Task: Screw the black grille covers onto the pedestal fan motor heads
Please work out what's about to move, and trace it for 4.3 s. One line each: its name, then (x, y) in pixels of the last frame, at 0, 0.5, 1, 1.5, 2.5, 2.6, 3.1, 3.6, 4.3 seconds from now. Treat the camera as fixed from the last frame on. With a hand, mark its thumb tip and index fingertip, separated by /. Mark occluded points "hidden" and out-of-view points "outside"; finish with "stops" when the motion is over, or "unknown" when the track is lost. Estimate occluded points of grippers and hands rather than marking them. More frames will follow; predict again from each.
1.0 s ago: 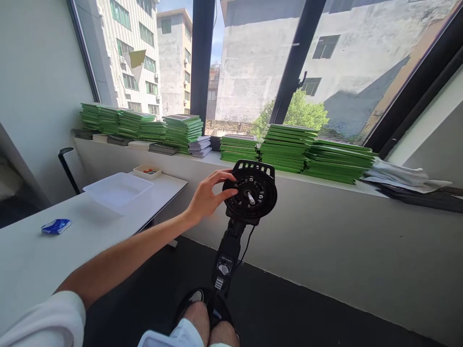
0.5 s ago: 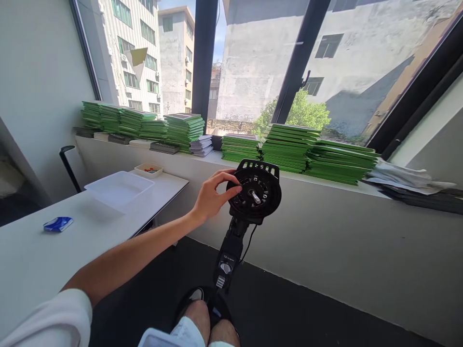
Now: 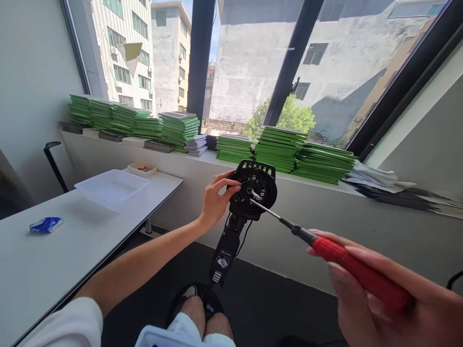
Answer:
red-handled screwdriver: (333, 253) (279, 213) (276, 192) (264, 190) (256, 174) (260, 177) (252, 170) (256, 177) (252, 177)
left hand: (239, 185)/(242, 186) (240, 186)/(242, 187) (239, 186)/(240, 189) (236, 185)/(239, 187) (245, 195)/(242, 166) (247, 195)/(243, 163) (246, 193)/(242, 163) (246, 194)/(241, 164) (247, 195)/(240, 168)
right hand: (312, 245)/(322, 237) (278, 217)/(278, 206) (270, 196)/(275, 189) (261, 196)/(272, 194) (248, 176)/(266, 171) (246, 178)/(264, 172) (240, 172)/(259, 167) (244, 177)/(262, 172) (242, 173)/(263, 174)

